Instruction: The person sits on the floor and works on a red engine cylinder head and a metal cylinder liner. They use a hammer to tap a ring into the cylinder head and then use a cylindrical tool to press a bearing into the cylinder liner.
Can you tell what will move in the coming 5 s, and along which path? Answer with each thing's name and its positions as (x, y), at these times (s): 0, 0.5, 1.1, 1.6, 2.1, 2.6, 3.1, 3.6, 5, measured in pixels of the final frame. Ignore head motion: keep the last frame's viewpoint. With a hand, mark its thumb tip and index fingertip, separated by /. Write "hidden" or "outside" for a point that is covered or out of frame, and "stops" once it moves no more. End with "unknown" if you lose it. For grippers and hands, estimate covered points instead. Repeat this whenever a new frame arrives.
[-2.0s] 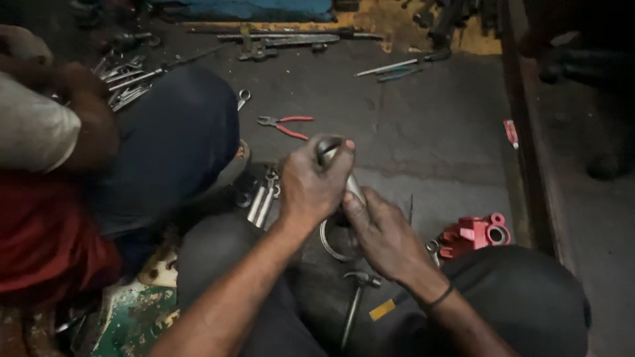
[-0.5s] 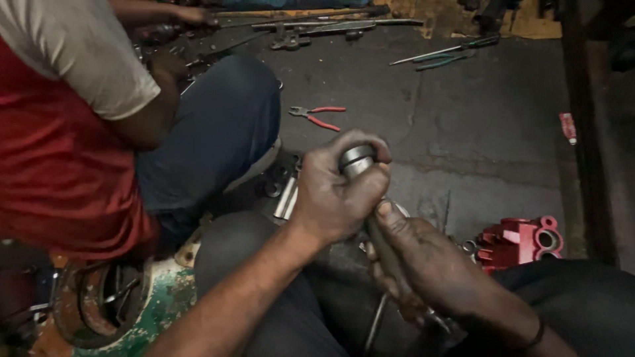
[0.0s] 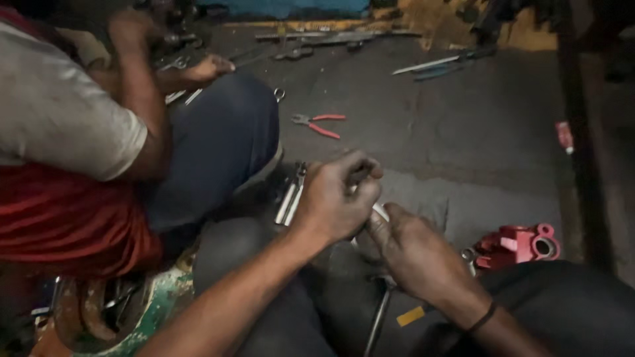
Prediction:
silver cylindrical plunger: (379, 213) (423, 185) (380, 195) (376, 195) (369, 192) (380, 199) (377, 203) (408, 212) (401, 221)
dark seal ring: (359, 174) (335, 163) (357, 149) (354, 148) (349, 146) (364, 167) (381, 190) (433, 184) (418, 214)
small metal connecting rod: (430, 301) (432, 278) hidden hidden hidden hidden hidden hidden hidden
left hand: (373, 175)/(378, 167) (324, 156)/(358, 149) (362, 156)/(373, 148) (372, 158)/(371, 143) (377, 162)/(364, 137) (391, 190)/(387, 144) (394, 200)/(368, 142) (403, 224)/(376, 160) (412, 241)/(387, 247)
right hand: (372, 213)/(381, 226) (413, 215)/(406, 206) (376, 235)/(396, 184) (374, 233)/(396, 180) (364, 227)/(385, 174) (401, 181)/(382, 175) (393, 189)/(383, 174) (442, 181)/(419, 164) (418, 207)/(406, 205)

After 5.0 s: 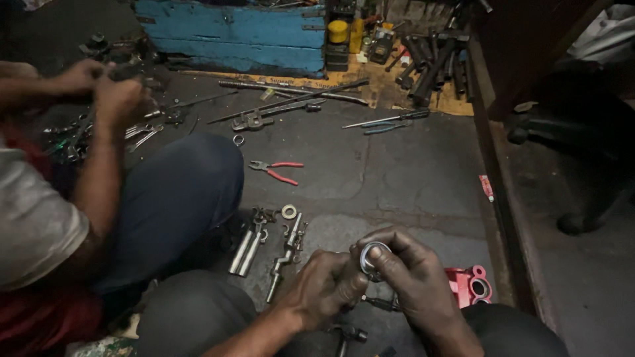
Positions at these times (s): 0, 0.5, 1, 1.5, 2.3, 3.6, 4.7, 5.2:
silver cylindrical plunger: (361, 266) (348, 279) (353, 287) (321, 265) (337, 257) (360, 265) (370, 275) (380, 284)
dark seal ring: (375, 259) (367, 277) (359, 287) (322, 264) (341, 256) (368, 260) (381, 262) (387, 257)
steel claw hammer: (345, 341) (345, 341) (345, 341) (348, 354) (392, 320) (395, 263) (522, 279) (453, 283)
left hand: (371, 285)/(349, 291) (378, 310)/(359, 286) (362, 317)/(352, 285) (334, 294)/(330, 268) (349, 284)/(349, 261) (379, 283)/(365, 259) (407, 293)/(383, 245) (404, 285)/(384, 242)
right hand: (375, 252)/(364, 250) (361, 270)/(361, 264) (389, 237)/(359, 263) (346, 351)/(358, 352) (404, 281)/(403, 297) (374, 241)/(362, 239) (465, 268)/(451, 235) (412, 268)/(417, 234)

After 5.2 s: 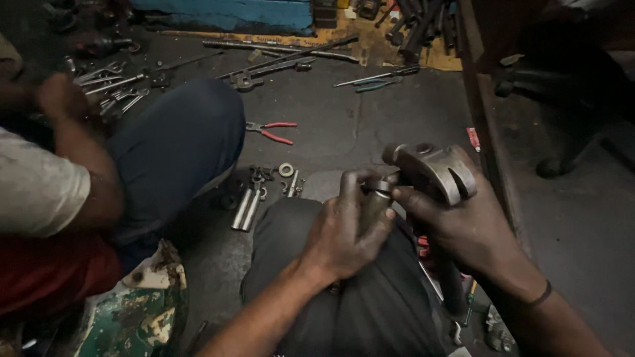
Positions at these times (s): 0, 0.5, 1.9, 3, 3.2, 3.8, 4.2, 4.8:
silver cylindrical plunger: (371, 212) (367, 217) (381, 248) (303, 236) (277, 216) (287, 231) (294, 231) (301, 230)
dark seal ring: (378, 186) (381, 193) (399, 232) (300, 182) (254, 159) (276, 182) (269, 173) (308, 262)
steel claw hammer: (439, 208) (491, 190) (460, 189) (437, 214) (405, 253) (367, 302) (328, 293) (328, 293)
small metal connecting rod: hidden (334, 289) hidden (298, 272) (276, 253) (287, 259) (263, 259) (257, 252)
left hand: (394, 211)/(375, 173) (388, 215)/(379, 183) (408, 254)/(383, 207) (345, 202)/(340, 179) (304, 170)/(298, 161) (320, 186)/(306, 171) (312, 186)/(296, 175) (305, 242)/(297, 221)
right hand: (402, 193)/(407, 162) (452, 182)/(442, 162) (439, 214)/(465, 207) (385, 206)/(375, 186) (367, 253)/(358, 246) (332, 303)/(326, 285) (295, 220)/(267, 228) (305, 235)/(293, 246)

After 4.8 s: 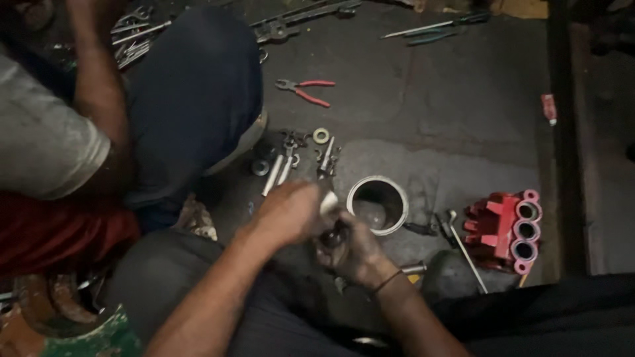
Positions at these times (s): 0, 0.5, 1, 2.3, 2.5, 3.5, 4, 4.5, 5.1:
silver cylindrical plunger: (327, 203) (227, 157) (269, 161) (288, 172) (289, 177) (295, 183) (292, 183) (290, 181) (286, 176)
dark seal ring: (334, 236) (299, 256) (328, 235) hidden hidden hidden hidden hidden hidden
small metal connecting rod: (278, 227) (270, 220) (303, 231) (303, 238) (300, 242) (299, 248) (298, 248) (302, 247) (304, 247)
left hand: (330, 217)/(323, 194) (215, 98)/(217, 113) (254, 100)/(269, 111) (298, 117)/(278, 143) (305, 121)/(276, 142) (315, 136)/(290, 159) (312, 134)/(281, 159) (303, 130)/(278, 157) (294, 121)/(278, 151)
right hand: (332, 208)/(318, 219) (291, 223)/(266, 229) (323, 203)/(299, 203) (313, 213)/(309, 199) (315, 214)/(312, 204) (315, 216)/(314, 218) (312, 220)/(313, 219) (315, 199)/(306, 212) (317, 199)/(320, 212)

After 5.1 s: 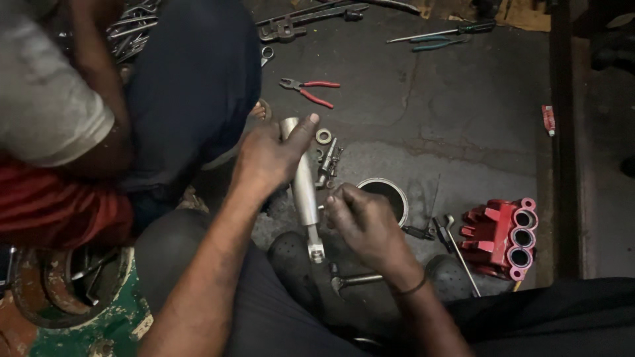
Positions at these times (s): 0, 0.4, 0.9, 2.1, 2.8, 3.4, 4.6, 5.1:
silver cylindrical plunger: (302, 174) (305, 178) (296, 166) (297, 141) (298, 131) (302, 146) (305, 151) (327, 144)
small metal connecting rod: (315, 245) (314, 249) (319, 235) (340, 203) (353, 189) (378, 180) (386, 184) (413, 159)
left hand: (315, 119)/(296, 148) (320, 123)/(299, 153) (300, 110)/(285, 142) (297, 146)/(310, 136) (324, 172)/(331, 149) (336, 179)/(337, 158) (346, 190)/(355, 153) (327, 141)/(348, 130)
right hand: (332, 199)/(333, 211) (324, 199)/(327, 212) (326, 205)/(322, 205) (345, 182)/(319, 169) (368, 168)/(354, 176) (401, 152)/(372, 162) (406, 153)/(380, 165) (452, 139)/(397, 140)

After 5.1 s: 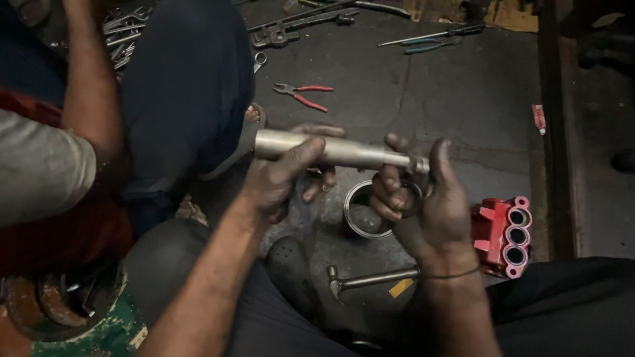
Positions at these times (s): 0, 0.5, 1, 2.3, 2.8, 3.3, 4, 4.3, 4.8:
silver cylindrical plunger: (320, 149) (353, 149) (373, 170) (344, 169) (338, 192) (262, 142) (255, 122) (261, 121) (325, 163)
dark seal ring: (407, 198) hidden hidden hidden (441, 184) hidden hidden hidden (368, 238)
small metal connecting rod: (407, 162) (431, 137) (426, 129) (399, 119) (439, 150) (363, 183) (310, 206) stops
left hand: (321, 146)/(341, 134) (346, 149)/(360, 130) (355, 211)/(377, 150) (319, 217)/(348, 147) (321, 232)/(342, 170) (267, 168)/(253, 121) (260, 146)/(244, 109) (269, 151)/(249, 109) (324, 192)/(330, 150)
right hand: (444, 141)/(390, 144) (411, 152)/(380, 156) (411, 162)/(407, 168) (426, 177)/(426, 170) (460, 163)/(438, 149) (315, 226)/(310, 233) (330, 234)/(324, 241) (325, 251)/(321, 259) (369, 239)/(365, 228)

